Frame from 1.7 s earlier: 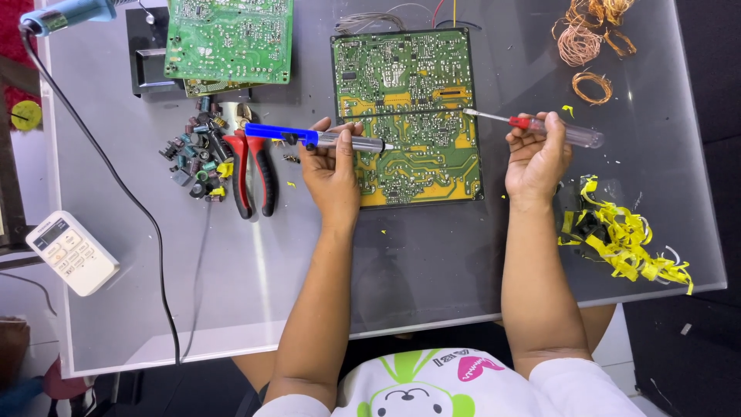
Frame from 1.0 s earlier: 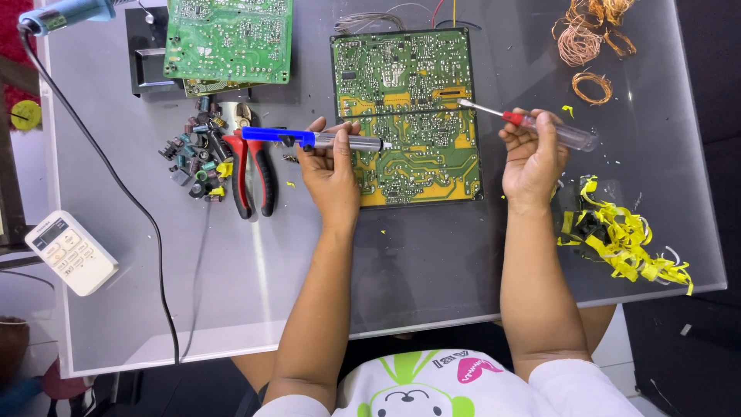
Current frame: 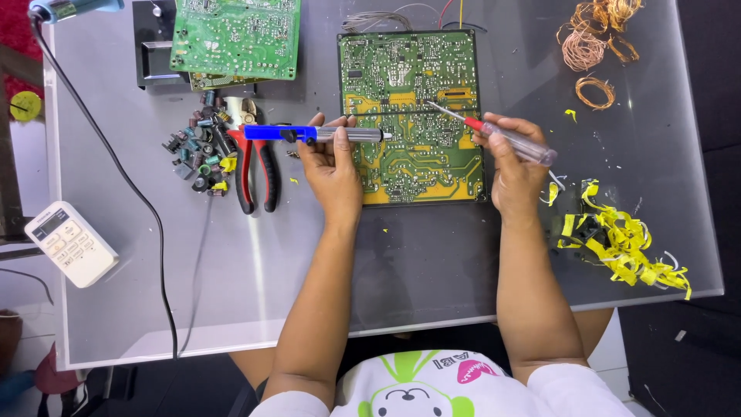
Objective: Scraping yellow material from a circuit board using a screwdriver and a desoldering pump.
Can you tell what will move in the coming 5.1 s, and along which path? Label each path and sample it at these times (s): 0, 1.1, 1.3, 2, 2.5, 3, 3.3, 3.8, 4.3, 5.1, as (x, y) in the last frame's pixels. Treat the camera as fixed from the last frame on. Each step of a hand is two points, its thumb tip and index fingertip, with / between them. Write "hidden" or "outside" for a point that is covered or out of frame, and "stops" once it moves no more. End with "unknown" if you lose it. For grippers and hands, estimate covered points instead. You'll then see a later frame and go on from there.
blue and silver desoldering pump: (317, 134) (311, 136) (313, 135) (314, 136) (319, 138) (322, 138) (322, 138) (319, 136) (319, 135) (318, 176)
screwdriver with clear and red handle: (491, 131) (419, 173) (421, 174) (435, 222) (451, 224) (494, 200) (506, 189) (503, 196) (504, 196) (511, 200)
left hand: (341, 132)/(320, 119) (333, 132)/(313, 120) (334, 132)/(314, 120) (337, 133)/(316, 121) (345, 137)/(319, 120) (351, 137)/(322, 117) (352, 137)/(317, 115) (350, 135)/(316, 116) (350, 134)/(315, 116) (352, 174)/(317, 153)
right hand: (494, 132)/(504, 125) (424, 195)/(398, 177) (422, 195)/(401, 178) (431, 237)/(419, 228) (446, 237)/(436, 227) (495, 200)/(502, 187) (522, 186)/(518, 181) (524, 191)/(516, 187) (522, 194)/(518, 188) (525, 196)/(522, 191)

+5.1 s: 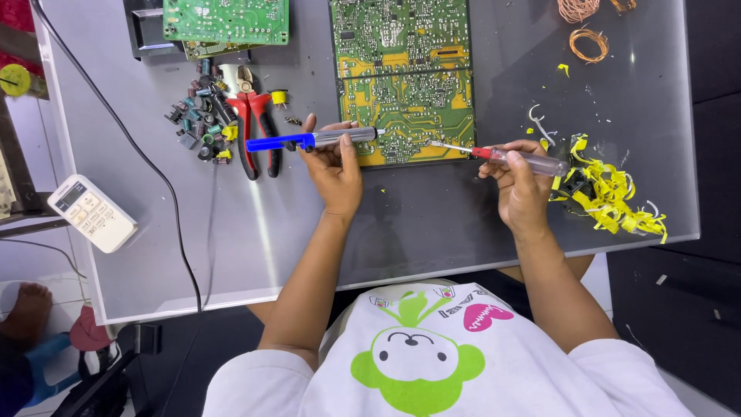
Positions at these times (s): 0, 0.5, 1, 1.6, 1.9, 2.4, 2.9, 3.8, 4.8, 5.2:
screwdriver with clear and red handle: (499, 156) (476, 157) (466, 159) (471, 163) (465, 165) (463, 165) (485, 171) (497, 163) stops
right hand: (512, 152)/(510, 148) (486, 154)/(488, 149) (479, 157)/(479, 152) (483, 162)/(483, 157) (478, 163)/(477, 157) (474, 166)/(472, 159) (501, 172)/(496, 166) (521, 162)/(511, 157) (518, 158)/(510, 153) (513, 158)/(507, 152)

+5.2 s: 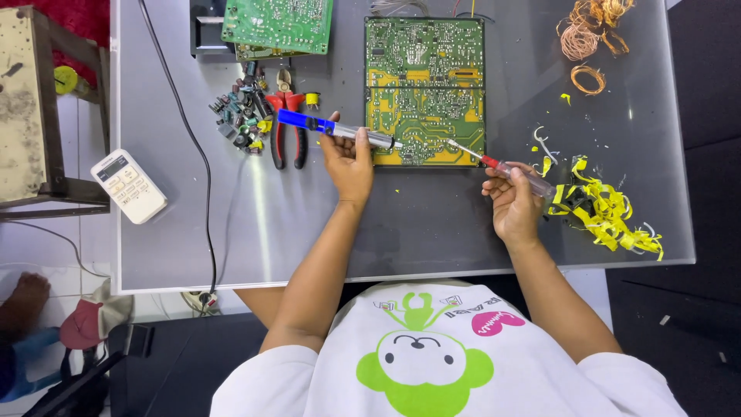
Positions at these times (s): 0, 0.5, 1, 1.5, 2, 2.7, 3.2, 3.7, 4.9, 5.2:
screwdriver with clear and red handle: (501, 168) (501, 167) (496, 168) (494, 166) (500, 168) (487, 167) (487, 167) (477, 165) (479, 153) (478, 147)
right hand: (517, 169)/(511, 163) (516, 168)/(508, 160) (511, 169)/(500, 159) (512, 168)/(499, 157) (516, 169)/(503, 160) (500, 170)/(490, 158) (499, 170)/(489, 159) (488, 169)/(480, 157) (491, 152)/(481, 144) (488, 144)/(478, 137)

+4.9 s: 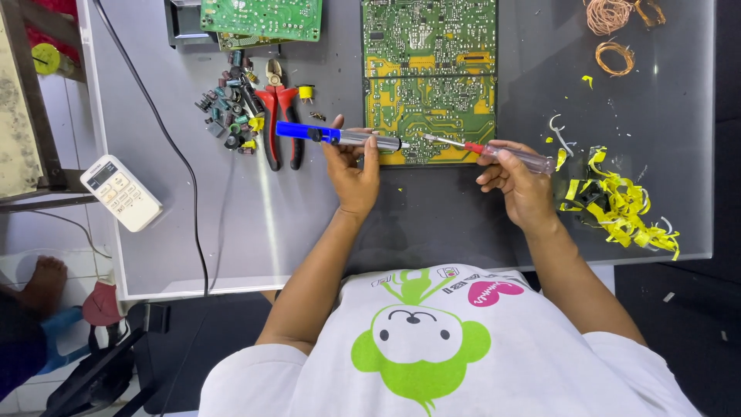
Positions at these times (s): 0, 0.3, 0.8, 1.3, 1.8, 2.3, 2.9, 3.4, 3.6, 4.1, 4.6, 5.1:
blue and silver desoldering pump: (342, 137) (343, 137) (342, 136) (341, 135) (342, 136) (340, 135) (340, 135) (333, 147) (329, 145) (327, 138) (332, 104) (329, 113)
screwdriver with clear and red handle: (490, 152) (488, 146) (486, 143) (555, 111) (495, 119) (494, 123) (466, 179) (461, 171) (458, 171) (490, 116) (481, 106) (470, 97)
left hand: (370, 140)/(338, 119) (371, 140)/(339, 119) (372, 140)/(341, 119) (371, 139)/(343, 118) (371, 139)/(339, 118) (353, 141)/(338, 118) (360, 139)/(341, 125) (355, 148)/(337, 137) (348, 147)/(329, 137) (347, 138)/(326, 127) (353, 104)/(335, 96) (346, 112)/(329, 105)
right hand: (503, 152)/(492, 141) (500, 144)/(489, 134) (495, 148)/(490, 134) (553, 108)/(554, 101) (500, 117)/(497, 108) (503, 122)/(499, 112) (465, 193)/(462, 175) (463, 186)/(456, 172) (455, 184)/(454, 166) (500, 112)/(493, 105) (492, 103)/(486, 96) (481, 94)/(475, 89)

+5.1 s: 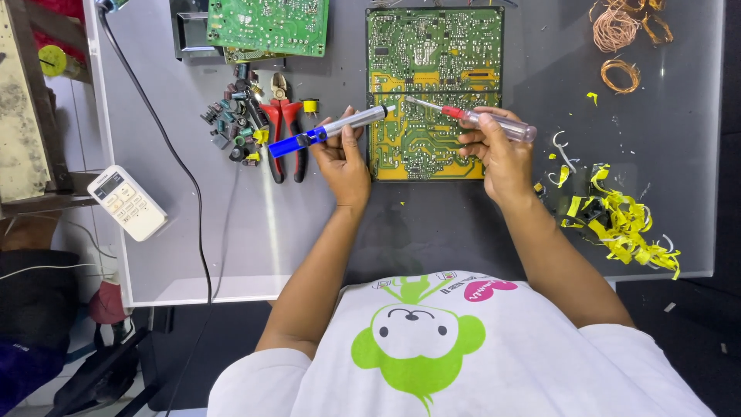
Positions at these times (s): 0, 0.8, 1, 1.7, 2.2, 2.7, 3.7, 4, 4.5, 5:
screwdriver with clear and red handle: (471, 117) (475, 123) (473, 125) (453, 113) (411, 70) (403, 50) (393, 53) (467, 62) (474, 67) (459, 80)
left hand: (348, 129)/(331, 122) (348, 131)/(330, 121) (337, 135)/(325, 126) (339, 136)/(324, 127) (338, 136)/(325, 127) (340, 135)/(328, 127) (340, 135)/(330, 126) (341, 136)/(332, 126) (339, 136)/(329, 125) (335, 138)/(329, 125)
right hand: (483, 116)/(477, 109) (490, 120)/(482, 115) (489, 120)/(481, 116) (468, 115)/(465, 107) (407, 69)/(407, 71) (397, 62)/(387, 55) (374, 61)/(377, 53) (464, 49)/(466, 48) (476, 51)/(475, 54) (462, 64)/(464, 64)

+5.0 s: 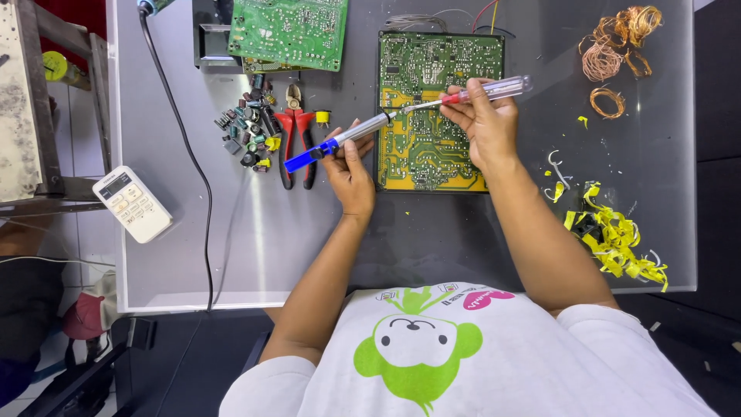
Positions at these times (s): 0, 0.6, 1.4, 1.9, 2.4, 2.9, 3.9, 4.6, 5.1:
screwdriver with clear and red handle: (467, 96) (477, 94) (503, 110) (536, 115) (537, 119) (518, 125) (547, 139) (544, 143) (544, 145)
right hand: (471, 82)/(471, 82) (480, 79)/(482, 81) (513, 95)/(509, 97) (550, 102)/(544, 107) (551, 106)/(549, 107) (532, 111)/(528, 112) (566, 126)/(555, 128) (565, 131)/(550, 133) (564, 131)/(549, 134)

